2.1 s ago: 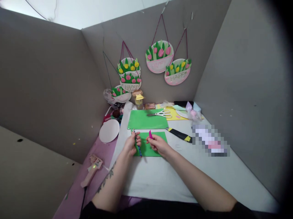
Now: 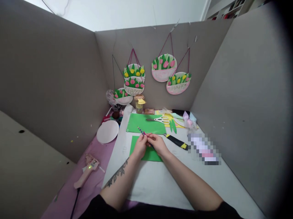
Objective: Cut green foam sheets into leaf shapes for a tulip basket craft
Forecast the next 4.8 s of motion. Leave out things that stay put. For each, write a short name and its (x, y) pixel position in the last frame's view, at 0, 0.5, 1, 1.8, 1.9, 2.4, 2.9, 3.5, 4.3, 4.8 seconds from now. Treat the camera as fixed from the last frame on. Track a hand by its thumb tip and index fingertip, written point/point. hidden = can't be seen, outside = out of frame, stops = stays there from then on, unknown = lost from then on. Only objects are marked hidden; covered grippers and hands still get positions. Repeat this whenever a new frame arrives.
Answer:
blue patterned pencil: (142, 133) (105, 127) (102, 131) (97, 138) stops
pink marker: (146, 136) (106, 127) (103, 131) (98, 138) stops
black and yellow utility knife: (177, 142) (177, 142) (177, 142) (179, 140) (178, 140) (161, 147) (151, 143) (156, 147) (166, 143) (170, 139)
green craft sheet: (147, 150) (147, 150) (147, 150) (147, 150) (147, 150) (147, 150) (147, 150) (147, 150) (146, 145) (143, 139)
left hand: (149, 135)/(151, 136) (107, 128)/(105, 128) (108, 131)/(105, 132) (164, 162)/(163, 149) (163, 160)/(162, 147) (154, 138)/(160, 138) (146, 135)/(149, 132) (153, 142)/(155, 139) (130, 139)/(124, 131) (152, 151)/(153, 139)
right hand: (146, 138)/(148, 140) (148, 140)/(149, 142) (150, 139)/(151, 138) (172, 140)/(171, 135) (174, 141)/(174, 136) (159, 141)/(155, 142) (153, 149)/(149, 146) (156, 145)/(153, 146) (162, 137)/(161, 140) (167, 144)/(167, 135)

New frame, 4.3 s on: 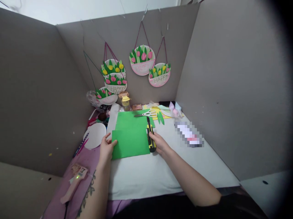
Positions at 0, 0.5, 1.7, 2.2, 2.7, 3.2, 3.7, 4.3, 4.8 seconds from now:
black and yellow utility knife: (151, 137) (156, 132) (157, 138) (158, 137) (158, 138) (157, 137) (155, 137) (156, 138) (157, 139)
green craft sheet: (130, 144) (125, 139) hidden hidden hidden (124, 137) stops
left hand: (117, 140)/(110, 133) (141, 147)/(141, 135) unknown
right hand: (148, 131)/(148, 134) (154, 137)/(153, 128) (161, 139)/(154, 134) (163, 139)/(156, 133) (161, 139)/(155, 134) (160, 139)/(153, 134) (159, 138)/(149, 134) (159, 140)/(150, 135) (160, 141)/(152, 136)

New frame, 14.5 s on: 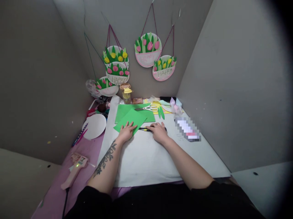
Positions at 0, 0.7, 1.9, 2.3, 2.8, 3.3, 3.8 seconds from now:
black and yellow utility knife: (151, 130) (149, 131) (147, 134) (147, 136) (139, 144) (163, 122) (165, 123)
right hand: (155, 132)/(146, 127) (152, 133)/(144, 129) (151, 136)/(142, 133) (152, 137)/(143, 134) (144, 144)/(134, 143) (164, 126)/(164, 118) (159, 126)/(158, 120)

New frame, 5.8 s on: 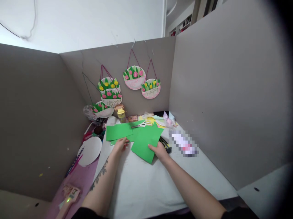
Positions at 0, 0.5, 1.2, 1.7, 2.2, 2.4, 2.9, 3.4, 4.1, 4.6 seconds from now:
green craft sheet: (146, 143) (135, 143) (136, 144) (135, 143) (137, 141) (137, 142) stops
left hand: (129, 138)/(128, 140) (129, 147)/(126, 142) (131, 152)/(129, 145) (138, 156)/(139, 153) (136, 153)/(137, 154) (136, 154)/(137, 156) (137, 154)/(137, 156) (129, 156)/(130, 157) (133, 153)/(133, 155) (133, 153)/(133, 154)
right hand: (148, 145)/(149, 140) (142, 158)/(140, 148) (142, 154)/(141, 151) (146, 149)/(146, 146) (144, 151)/(143, 149) (143, 152)/(142, 153) (143, 152)/(143, 153) (148, 151)/(146, 152) (144, 150)/(145, 152) (144, 150)/(145, 151)

